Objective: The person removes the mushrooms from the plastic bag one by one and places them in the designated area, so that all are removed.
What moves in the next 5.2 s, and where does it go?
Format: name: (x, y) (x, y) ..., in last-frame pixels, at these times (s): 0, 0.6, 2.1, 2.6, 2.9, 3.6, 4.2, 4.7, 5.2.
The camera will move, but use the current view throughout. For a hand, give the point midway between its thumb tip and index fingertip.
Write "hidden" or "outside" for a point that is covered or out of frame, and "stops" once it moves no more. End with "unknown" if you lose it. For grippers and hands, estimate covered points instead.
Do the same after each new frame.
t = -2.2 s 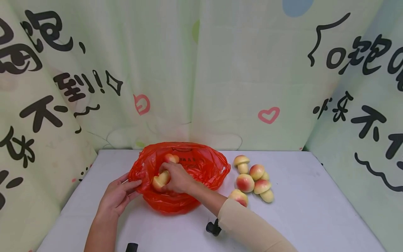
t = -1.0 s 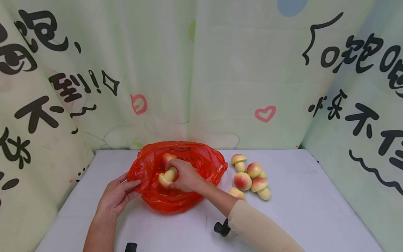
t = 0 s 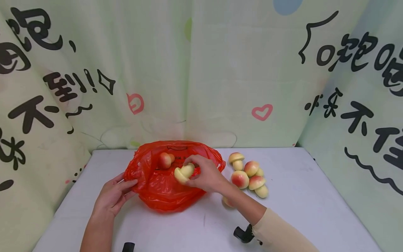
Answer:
red and cream toy mushroom: (184, 174) (199, 175) (246, 183) (254, 190) (255, 194) (247, 202) (247, 201) (248, 203) (250, 203)
right hand: (190, 173) (206, 175) (253, 182) (260, 189) (260, 191) (258, 195) (254, 197) (253, 193) (256, 191)

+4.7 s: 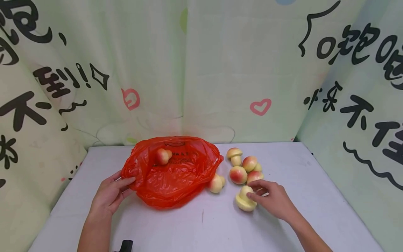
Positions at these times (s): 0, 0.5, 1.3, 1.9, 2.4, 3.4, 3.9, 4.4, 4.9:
red and cream toy mushroom: (217, 183) (217, 183) (217, 183) (217, 183) (217, 184) (227, 189) stops
right hand: (251, 189) (254, 187) (251, 181) (248, 183) (223, 177) (228, 186) (226, 177) (204, 163) (183, 155)

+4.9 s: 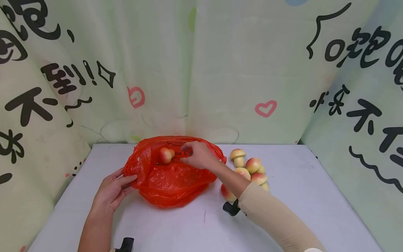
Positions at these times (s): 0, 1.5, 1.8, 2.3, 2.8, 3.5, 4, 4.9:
red and cream toy mushroom: (166, 155) (168, 153) (169, 155) (176, 161) (189, 167) (206, 173) (233, 182) (274, 199)
right hand: (187, 155) (173, 153) (174, 154) (180, 161) (193, 165) (210, 171) (236, 180) (276, 198)

